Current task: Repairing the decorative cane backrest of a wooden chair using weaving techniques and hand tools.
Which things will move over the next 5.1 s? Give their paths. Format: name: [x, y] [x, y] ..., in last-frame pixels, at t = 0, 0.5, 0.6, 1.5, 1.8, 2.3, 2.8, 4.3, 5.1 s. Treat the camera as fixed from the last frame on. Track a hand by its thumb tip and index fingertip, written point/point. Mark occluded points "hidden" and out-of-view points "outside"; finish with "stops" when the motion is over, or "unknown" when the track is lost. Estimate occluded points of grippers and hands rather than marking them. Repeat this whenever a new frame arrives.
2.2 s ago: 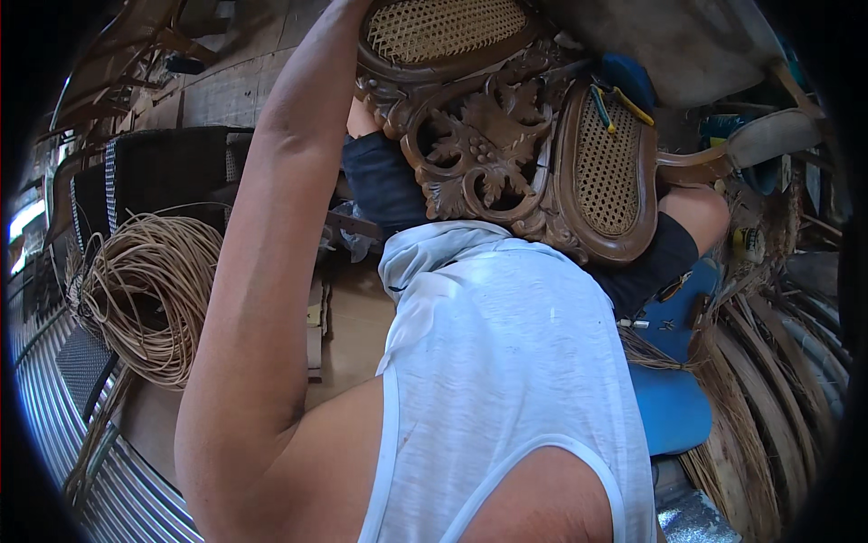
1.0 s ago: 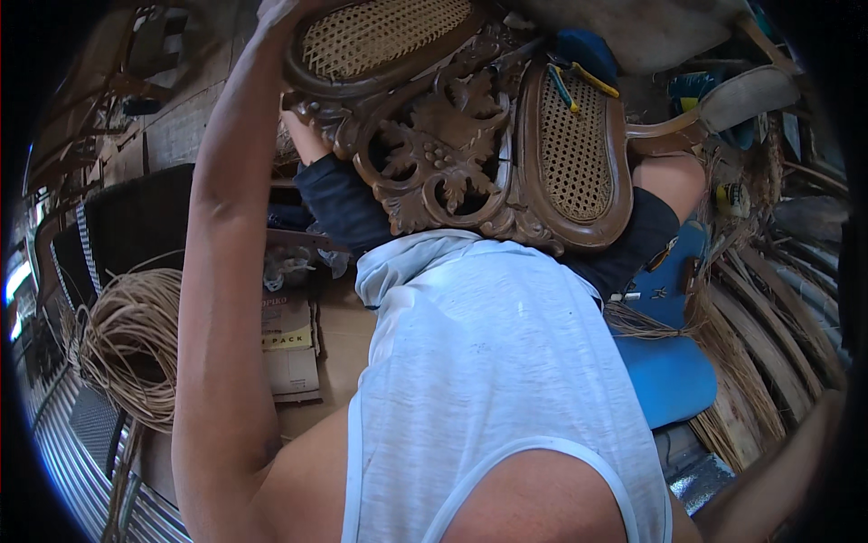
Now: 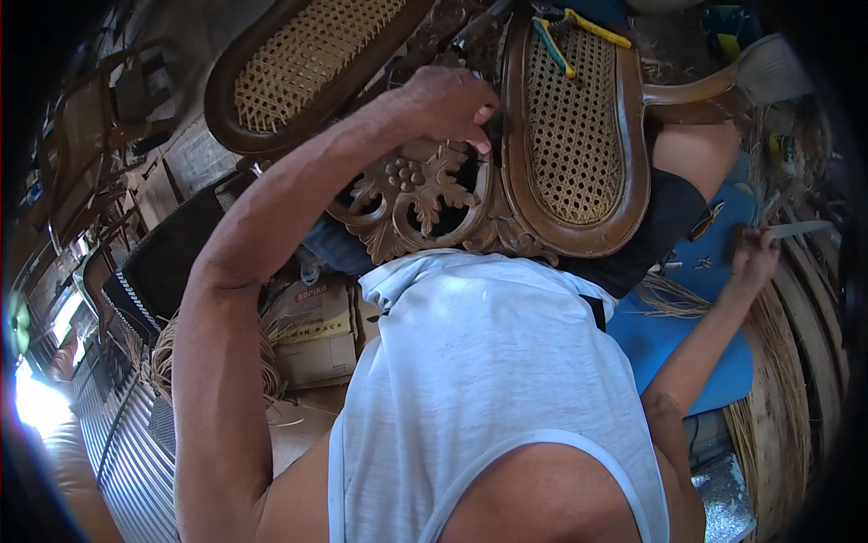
flat silver knife: [795, 229] [650, 223] [657, 223] hidden hidden hidden hidden hidden hidden
small pointed metal awl: hidden hidden hidden outside outside [367, 71] outside outside outside
left hand: [484, 147]/[466, 116] [475, 156]/[462, 138] [477, 155]/[464, 138] outside outside [395, 71]/[414, 37] outside outside outside
right hand: [768, 232]/[767, 228] [631, 238]/[631, 236] [633, 235]/[633, 234] [749, 151]/[758, 149] [726, 144]/[738, 140] [731, 145]/[737, 143] [728, 144]/[733, 142] [739, 157]/[739, 156] [519, 30]/[547, 11]

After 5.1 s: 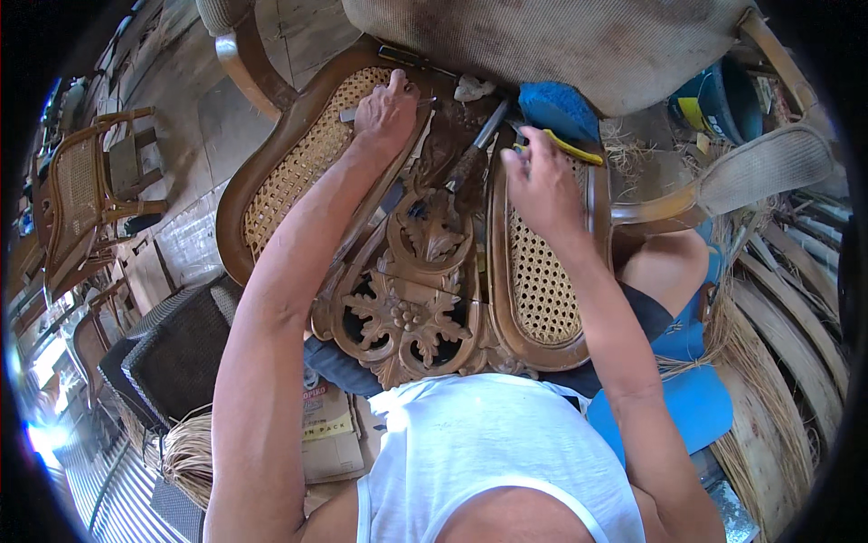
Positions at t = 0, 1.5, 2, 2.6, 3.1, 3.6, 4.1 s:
small metal-handled hammer: [483, 137] [434, 106] [435, 100] [436, 103] [435, 100] [501, 131] [491, 141]
small pointed metal awl: [381, 110] [283, 121] [284, 119] [286, 119] [284, 117] [361, 124] [366, 95]
left hand: [418, 101]/[408, 86] [312, 115]/[278, 137] [316, 112]/[279, 135] [317, 115]/[279, 138] [316, 111]/[282, 133] [382, 121]/[393, 102] [400, 100]/[406, 92]
right hand: [506, 156]/[530, 130] [450, 133]/[451, 111] [453, 120]/[452, 104] [457, 123]/[457, 107] [458, 123]/[457, 109] [489, 166]/[510, 138] [482, 186]/[504, 153]

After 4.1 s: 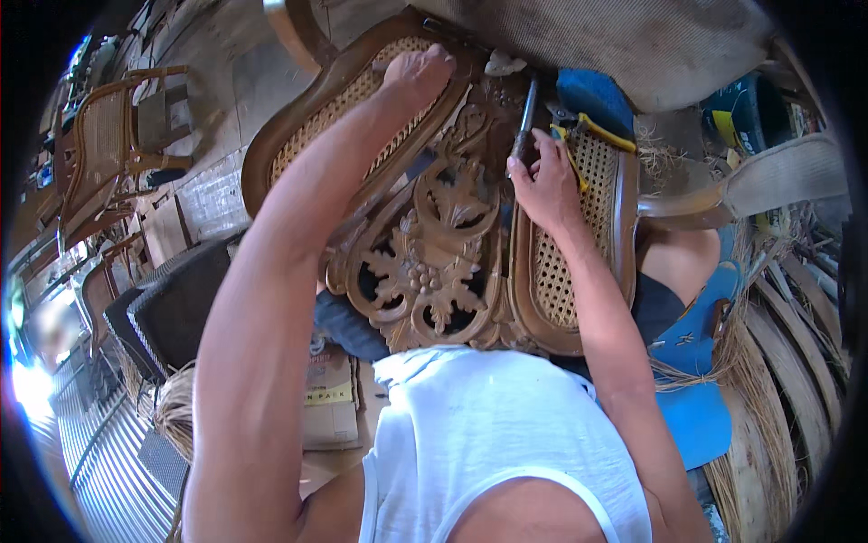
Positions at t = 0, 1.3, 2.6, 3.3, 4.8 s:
small pointed metal awl: [407, 62] [348, 247] hidden hidden [461, 256]
left hand: [441, 71]/[447, 65] [380, 236]/[362, 203] [494, 356]/[489, 334] [473, 305]/[470, 287] [489, 279]/[473, 265]
right hand: [514, 160]/[538, 132] [533, 246]/[535, 228] [533, 248]/[534, 232] [652, 340]/[657, 339] [659, 383]/[652, 382]

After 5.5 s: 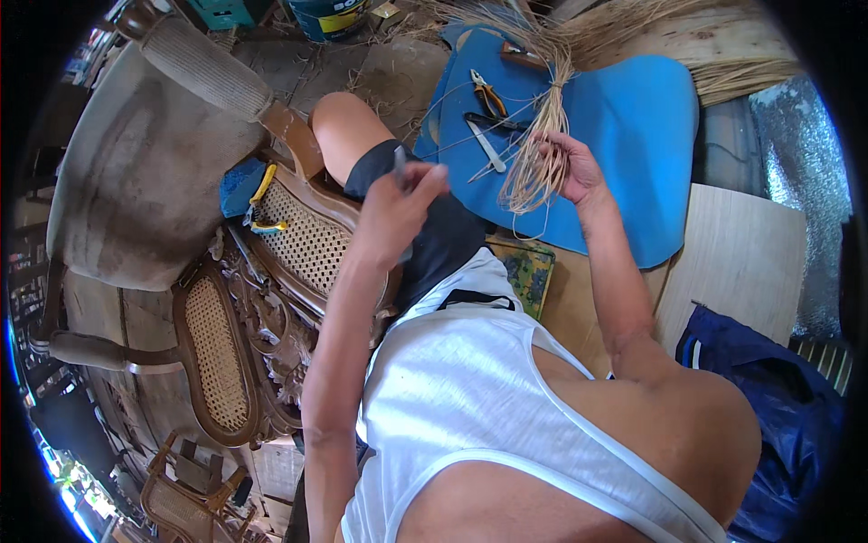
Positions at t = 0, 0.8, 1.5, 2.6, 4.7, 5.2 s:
small pointed metal awl: [401, 176] [483, 189] [476, 185] [480, 190] hidden hidden
tied bundle of thin cane strips: [549, 125] [545, 134] [542, 130] [550, 127] [553, 127] [538, 148]
long single cane strand: hidden hidden hidden [507, 182] [316, 278] [282, 357]
left hand: [444, 170]/[442, 179] [517, 200]/[509, 200] [515, 192]/[505, 179] [509, 196]/[506, 199] [113, 448]/[119, 434] [119, 531]/[119, 526]
right hand: [551, 132]/[537, 133] [552, 149]/[536, 153] [530, 168]/[530, 165] [563, 153]/[545, 155] [559, 113]/[563, 120] [527, 89]/[549, 79]

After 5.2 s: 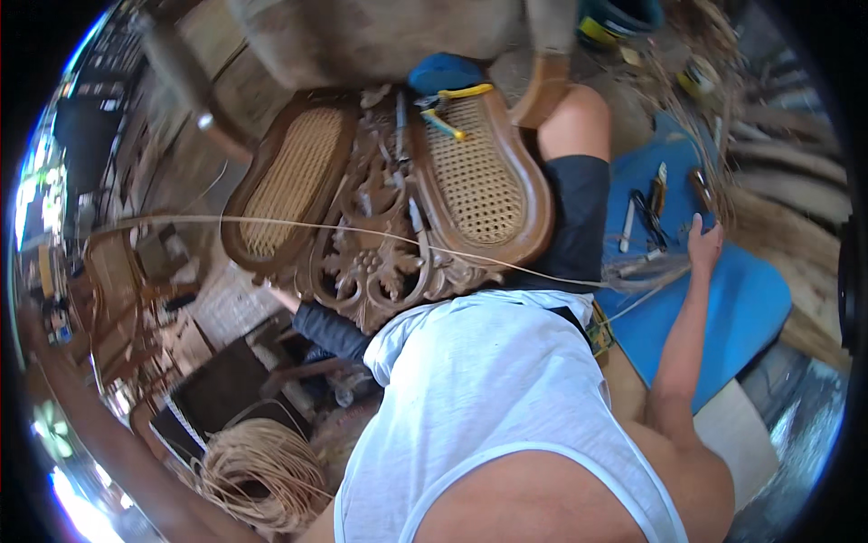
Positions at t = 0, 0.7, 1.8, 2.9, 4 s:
tied bundle of thin cane strips: [671, 265] [515, 310] [515, 310] [515, 310] hidden
long single cane strand: [339, 228] [332, 266] [315, 227] [270, 195] [294, 125]
left hand: [53, 243]/[57, 239] [130, 286]/[131, 284] [218, 285]/[213, 292] [133, 363]/[135, 359] [244, 260]/[245, 262]
right hand: [693, 219]/[709, 226] [514, 288]/[499, 260] [466, 172]/[465, 171] [417, 110]/[423, 112] [440, 81]/[456, 53]

